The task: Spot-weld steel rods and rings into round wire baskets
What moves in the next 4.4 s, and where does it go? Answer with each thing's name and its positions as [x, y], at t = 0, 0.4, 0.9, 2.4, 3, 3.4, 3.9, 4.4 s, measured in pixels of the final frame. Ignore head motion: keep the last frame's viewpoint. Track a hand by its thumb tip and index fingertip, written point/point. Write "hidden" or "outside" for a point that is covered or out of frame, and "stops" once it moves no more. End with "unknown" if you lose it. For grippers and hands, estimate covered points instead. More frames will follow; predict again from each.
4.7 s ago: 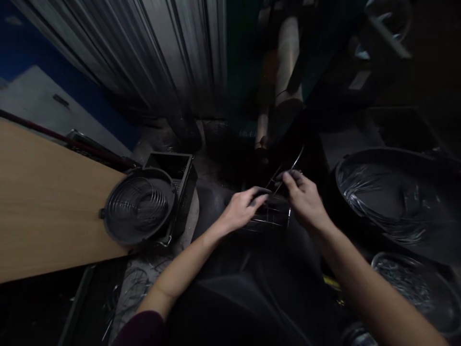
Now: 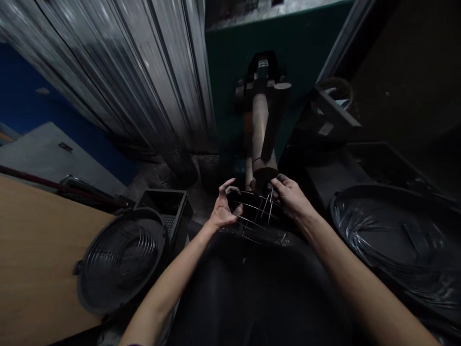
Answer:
round wire basket: [259, 217] [254, 213] [253, 212] [258, 290] [253, 299] [255, 285] [259, 278] [268, 243]
curved steel rod: [271, 200] [260, 198] [259, 200] hidden hidden hidden hidden hidden
left hand: [243, 207]/[234, 179] [235, 204]/[221, 179] [236, 202]/[221, 177] [259, 235]/[261, 237] [276, 241]/[273, 237] [234, 322]/[252, 307] [249, 289]/[251, 258] [248, 239]/[252, 210]
right hand: [267, 173]/[271, 177] [256, 170]/[266, 175] [254, 171]/[263, 175] [256, 211]/[250, 209] [258, 290]/[252, 280] [261, 299]/[265, 292] [250, 245]/[258, 241] [263, 203]/[269, 202]

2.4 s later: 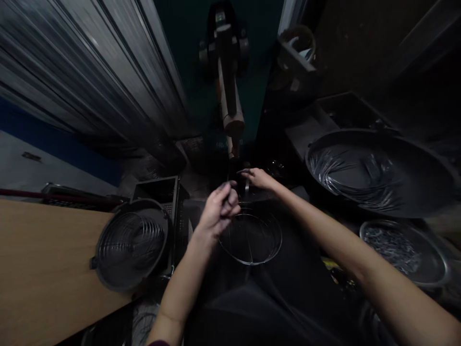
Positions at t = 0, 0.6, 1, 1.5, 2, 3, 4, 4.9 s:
round wire basket: [250, 234] [244, 239] [247, 232] [248, 225] [251, 196] [238, 172] [235, 174] [248, 188]
left hand: [239, 185]/[242, 188] [255, 188]/[254, 188] [236, 263]/[248, 248] [243, 235]/[242, 213] [236, 197]/[235, 173] [229, 173]/[214, 147] [222, 173]/[205, 150] [231, 202]/[222, 168]
right hand: [241, 175]/[236, 176] [248, 230]/[244, 227] [250, 234]/[254, 231] [235, 197]/[243, 195] [240, 160]/[247, 161] [230, 143]/[243, 140] [232, 138]/[243, 137] [249, 140]/[253, 147]

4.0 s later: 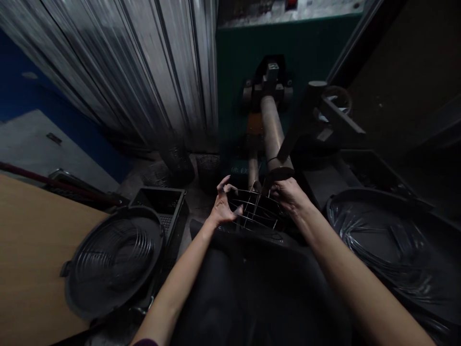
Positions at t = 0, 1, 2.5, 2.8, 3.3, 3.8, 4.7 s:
round wire basket: [257, 211] [272, 234] outside outside [275, 322] [271, 315] [274, 314]
left hand: [242, 206]/[231, 178] [247, 244]/[245, 202] [257, 250]/[263, 239] [254, 218]/[254, 214] [251, 197]/[251, 193] [249, 197]/[249, 193] [253, 196]/[251, 196]
right hand: [265, 175]/[273, 175] [284, 181]/[285, 190] [305, 265]/[285, 240] [290, 226]/[273, 210] [280, 203]/[271, 195] [274, 201]/[273, 199] [287, 207]/[286, 215]

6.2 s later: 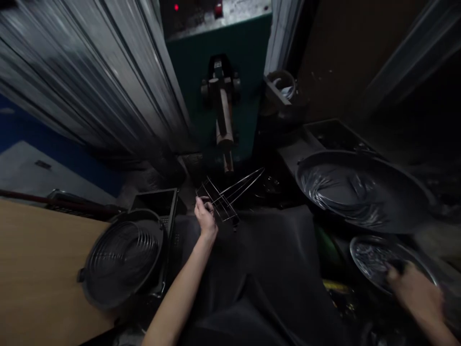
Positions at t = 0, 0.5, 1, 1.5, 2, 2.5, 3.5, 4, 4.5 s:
round wire basket: [220, 202] [210, 196] [208, 193] [206, 194] [207, 196] [205, 194] [220, 218] [216, 203] [208, 199]
short steel wire piece: [389, 268] [240, 181] [231, 174] [231, 175] hidden hidden hidden hidden hidden
left hand: [199, 195]/[208, 200] [190, 193]/[199, 198] [190, 187]/[199, 193] [189, 185]/[197, 190] [188, 185]/[194, 189] [185, 183]/[192, 186] [198, 202]/[204, 209] [197, 197]/[203, 203] [189, 195]/[196, 200]
right hand: [384, 255]/[378, 248] [240, 184]/[243, 187] [232, 177]/[237, 178] [230, 176]/[236, 175] [237, 186]/[243, 187] [227, 195]/[232, 196] [316, 237]/[311, 235] [370, 254]/[372, 257] unknown

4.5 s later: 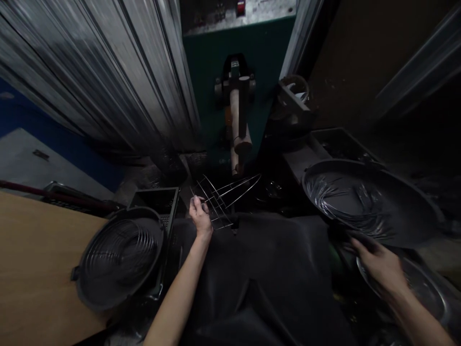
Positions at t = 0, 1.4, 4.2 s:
left hand: [196, 196]/[202, 202] [193, 186]/[199, 193] [218, 207]/[214, 217]

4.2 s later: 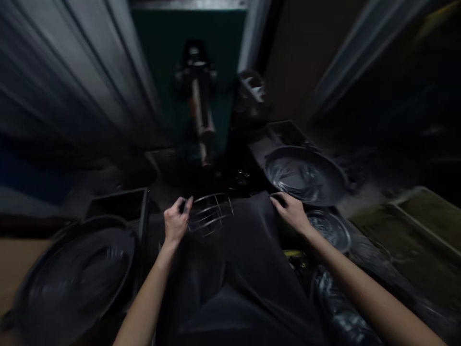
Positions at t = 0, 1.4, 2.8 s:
round wire basket: [210, 213] [234, 214] [224, 197]
left hand: [193, 199]/[190, 209] [285, 192]/[286, 183] [217, 200]/[205, 178]

